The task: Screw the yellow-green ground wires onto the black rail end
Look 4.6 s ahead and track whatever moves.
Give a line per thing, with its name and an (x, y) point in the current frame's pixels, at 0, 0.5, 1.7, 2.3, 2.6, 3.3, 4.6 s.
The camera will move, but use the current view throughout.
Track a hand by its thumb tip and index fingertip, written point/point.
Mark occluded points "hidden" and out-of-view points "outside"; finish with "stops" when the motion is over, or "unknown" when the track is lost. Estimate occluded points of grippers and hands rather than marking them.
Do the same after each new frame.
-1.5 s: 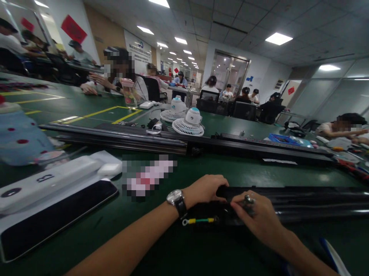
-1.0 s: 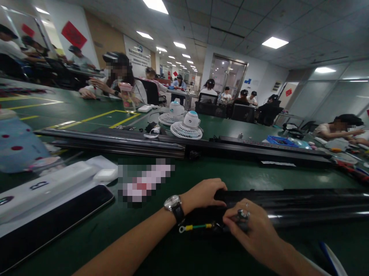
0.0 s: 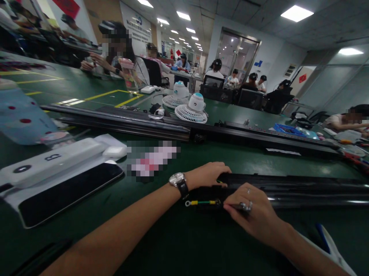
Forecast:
small metal screwdriver: (242, 207) (249, 194) (249, 199) (247, 208) (247, 211) (251, 198) (253, 177)
right hand: (230, 204)/(228, 206) (235, 196)/(233, 197) (234, 201)/(231, 203) (232, 204)/(231, 207) (233, 206)/(232, 207) (235, 201)/(233, 204) (245, 181)/(245, 183)

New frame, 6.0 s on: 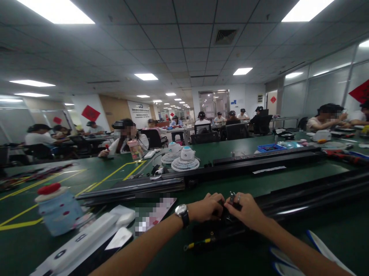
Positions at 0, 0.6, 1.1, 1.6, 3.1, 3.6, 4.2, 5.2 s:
small metal screwdriver: (232, 198) (236, 200) (239, 202) (241, 198) (231, 204) (232, 202) (230, 211) (232, 208)
left hand: (219, 223)/(219, 220) (225, 232)/(231, 236) (211, 236)/(216, 234) (214, 238)/(220, 239) (218, 242)/(218, 239) stops

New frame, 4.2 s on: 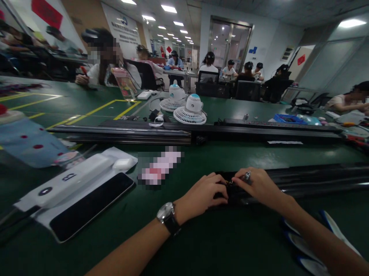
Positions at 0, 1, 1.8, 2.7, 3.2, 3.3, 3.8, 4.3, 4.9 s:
small metal screwdriver: (246, 177) (249, 175) (251, 173) (248, 183) (251, 181) (251, 180) (251, 175) (252, 171) (245, 172)
left hand: (228, 203)/(228, 200) (226, 203)/(229, 200) (225, 204)/(230, 203) (222, 213)/(229, 211) (224, 212)/(237, 204) (226, 214)/(236, 202) (229, 213)/(233, 191) (220, 194)/(226, 185) (220, 186)/(219, 185)
right hand: (235, 179)/(235, 182) (236, 180)/(236, 181) (239, 179)/(238, 180) (237, 190)/(235, 187) unknown

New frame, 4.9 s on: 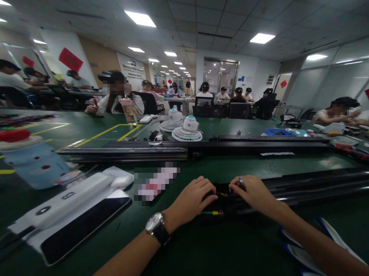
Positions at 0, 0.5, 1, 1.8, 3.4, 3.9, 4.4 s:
small metal screwdriver: (239, 182) (239, 183) (243, 183) (246, 188) (248, 187) (251, 181) (245, 183)
left hand: (216, 197)/(215, 196) (211, 189)/(210, 192) (208, 187)/(208, 191) (109, 222)/(109, 202) (109, 220)/(107, 198) (113, 214)/(112, 194) (159, 208)/(167, 196)
right hand: (230, 185)/(230, 190) (228, 187)/(229, 191) (232, 187)/(232, 190) (238, 193)/(235, 195) (238, 187)/(236, 190) (239, 187)/(238, 188) (233, 189)/(232, 191)

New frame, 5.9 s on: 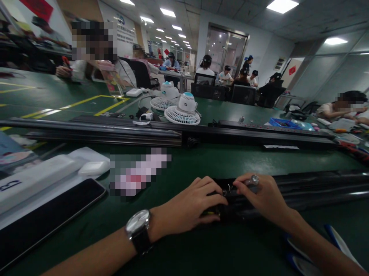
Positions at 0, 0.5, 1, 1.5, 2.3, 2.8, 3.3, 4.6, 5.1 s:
small metal screwdriver: (253, 181) (250, 182) (247, 184) (245, 185) (242, 180) (243, 183) (247, 182) (250, 188) (253, 189)
left hand: (215, 219)/(226, 207) (223, 242)/(224, 208) (225, 237)/(223, 209) (220, 231)/(221, 200) (216, 223)/(221, 197) (217, 224)/(220, 198) (218, 224)/(221, 198) (219, 235)/(222, 204) (219, 239)/(221, 207)
right hand: (234, 183)/(232, 186) (228, 185)/(223, 178) unknown

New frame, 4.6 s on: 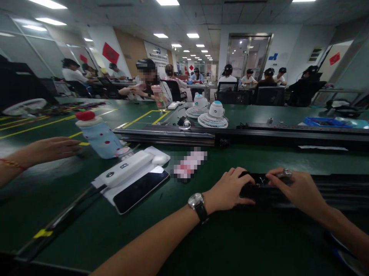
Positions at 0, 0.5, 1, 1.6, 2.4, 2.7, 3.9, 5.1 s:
left hand: (257, 208)/(257, 186) (257, 211)/(257, 188) (259, 209)/(257, 186) (256, 204)/(257, 180) (256, 203)/(258, 180) (258, 203)/(259, 179) (255, 200)/(264, 173) (256, 207)/(264, 180)

